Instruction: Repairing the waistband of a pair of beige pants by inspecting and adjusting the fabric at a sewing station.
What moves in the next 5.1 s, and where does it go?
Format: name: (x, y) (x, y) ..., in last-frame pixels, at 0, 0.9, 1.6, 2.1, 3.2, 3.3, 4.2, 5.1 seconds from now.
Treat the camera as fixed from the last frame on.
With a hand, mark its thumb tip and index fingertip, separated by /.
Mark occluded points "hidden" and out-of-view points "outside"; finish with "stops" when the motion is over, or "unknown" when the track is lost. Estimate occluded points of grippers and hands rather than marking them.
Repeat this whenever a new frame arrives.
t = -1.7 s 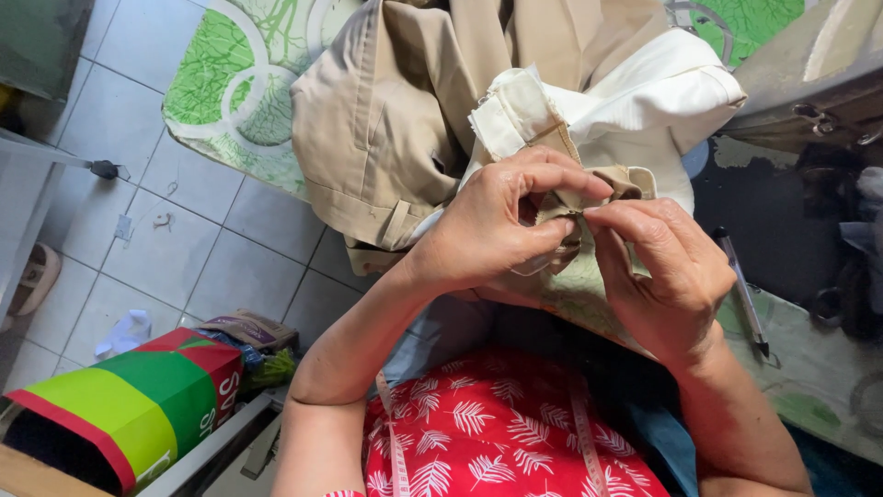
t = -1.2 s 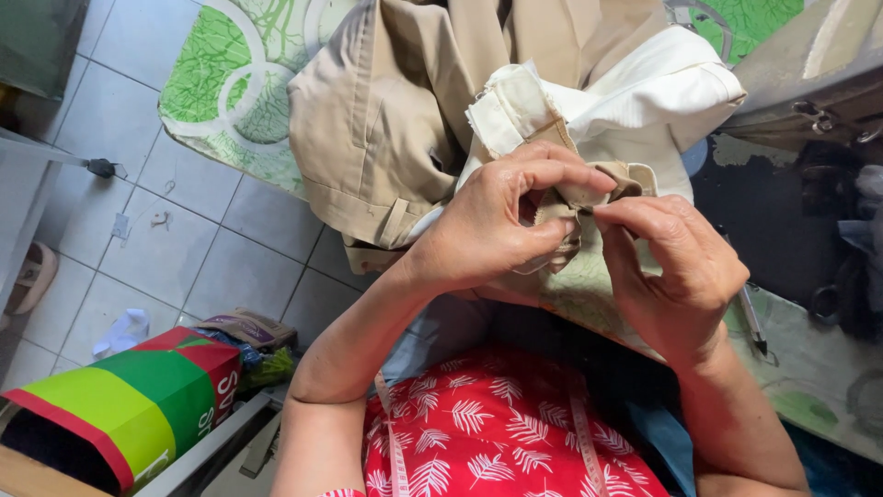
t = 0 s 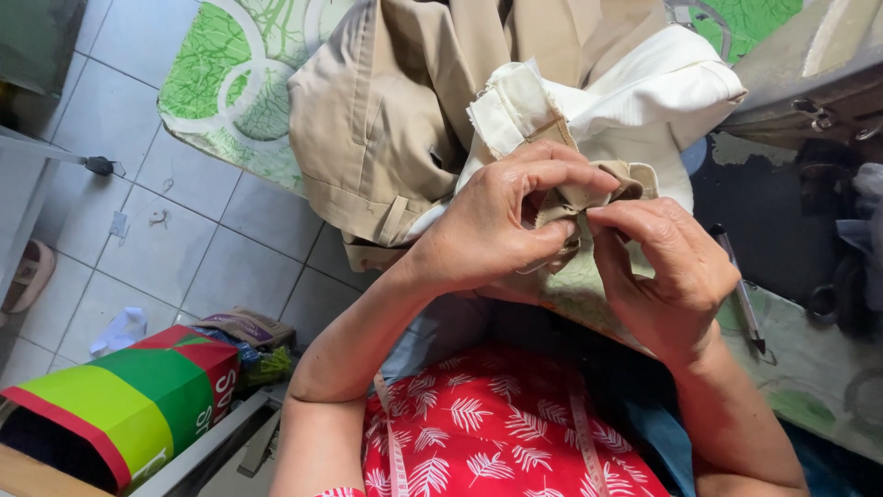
left hand: (564, 228)/(616, 185) (552, 235)/(619, 187) (558, 232)/(618, 192) (557, 234)/(621, 186) (566, 242)/(575, 174) (569, 242)/(576, 178) (555, 238)/(612, 202) (564, 227)/(601, 202)
right hand: (608, 211)/(598, 219) (608, 213)/(601, 221) (601, 213)/(594, 221) (602, 214)/(597, 223) (592, 220)/(606, 215) (599, 212)/(610, 215) (604, 194)/(622, 188) (602, 231)/(603, 225)

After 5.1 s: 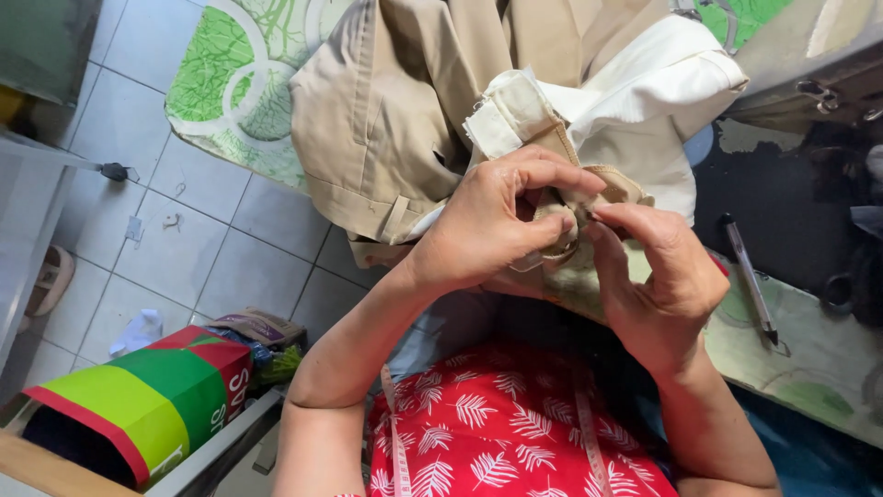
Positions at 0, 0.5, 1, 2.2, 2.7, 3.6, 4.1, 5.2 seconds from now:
left hand: (564, 218)/(600, 191) (564, 219)/(602, 187) (559, 221)/(604, 188) (558, 226)/(610, 183) (563, 226)/(613, 184) (555, 227)/(581, 172) (556, 229)/(571, 167) (555, 232)/(620, 164)
right hand: (602, 221)/(602, 215) (595, 213)/(589, 214) (597, 215)/(587, 215) (600, 217)/(600, 217) (596, 218)/(594, 217) (597, 234)/(614, 181) (608, 206)/(620, 210) (631, 180)/(657, 163)

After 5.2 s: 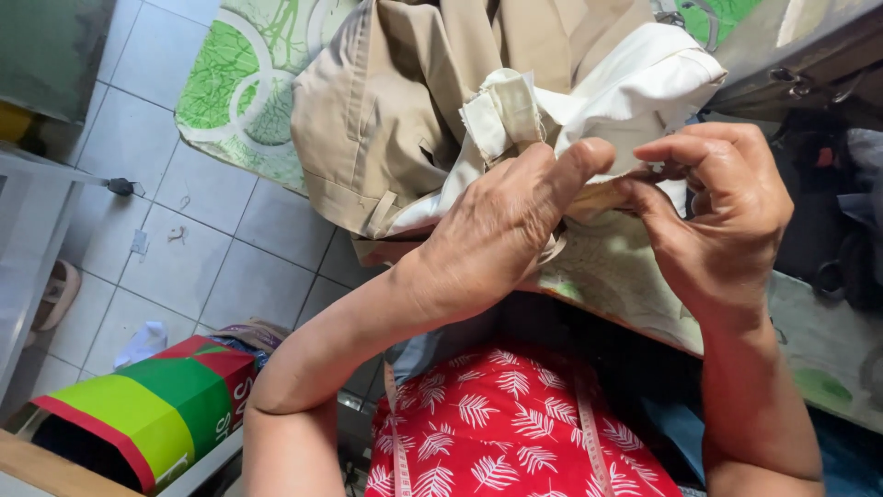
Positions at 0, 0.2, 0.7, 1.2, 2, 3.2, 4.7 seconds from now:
left hand: (550, 223)/(608, 151) (552, 227)/(585, 209) (552, 200)/(582, 174) (550, 206)/(580, 175) (551, 210)/(584, 179) (547, 217)/(589, 169) (547, 226)/(596, 169)
right hand: (621, 170)/(644, 152) (616, 157)/(627, 137) (615, 205)/(622, 194) (584, 199)/(582, 197) (582, 198)/(577, 200) stops

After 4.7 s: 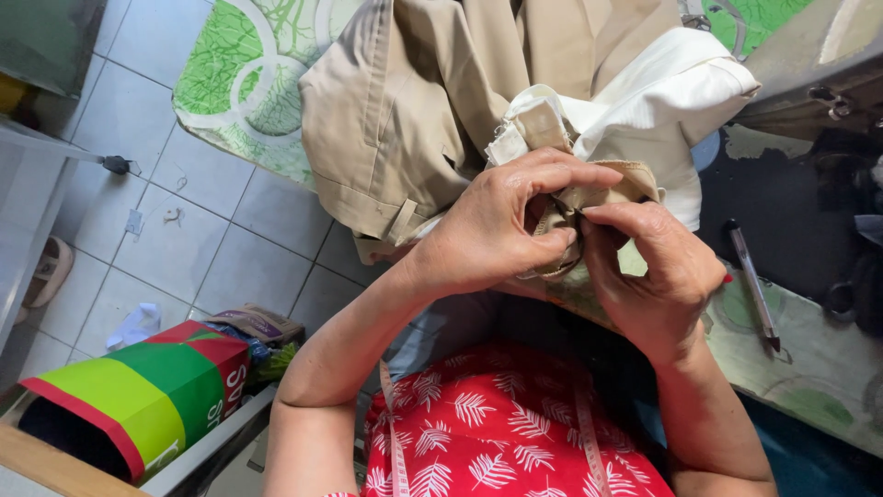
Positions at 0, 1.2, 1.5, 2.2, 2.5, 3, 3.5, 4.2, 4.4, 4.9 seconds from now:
left hand: (562, 237)/(618, 180) (558, 238)/(619, 175) (559, 236)/(619, 172) (558, 240)/(621, 171) (553, 240)/(622, 164) (540, 227)/(555, 148) (538, 240)/(528, 152) (541, 203)/(528, 124) (537, 224)/(596, 155) (551, 194)/(578, 191)
right hand: (597, 215)/(594, 215) (595, 217)/(595, 216) (594, 217)/(590, 218) (594, 217)/(591, 218) (596, 217)/(590, 219) (683, 201)/(664, 195) (603, 187)/(610, 192) (608, 217)/(623, 197) (651, 190)/(651, 170) (644, 156)/(642, 135)

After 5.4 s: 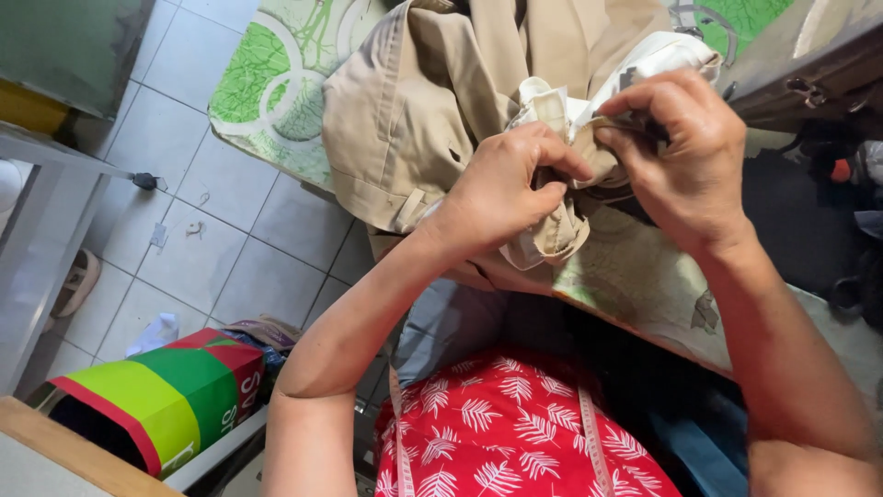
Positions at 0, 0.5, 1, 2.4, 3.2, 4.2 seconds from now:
left hand: (552, 186)/(591, 176) (568, 183)/(593, 158) (561, 191)/(594, 160) (565, 196)/(600, 160) stops
right hand: (601, 124)/(614, 109) (611, 191)/(637, 159) (597, 179)/(592, 180) (598, 180)/(592, 187) stops

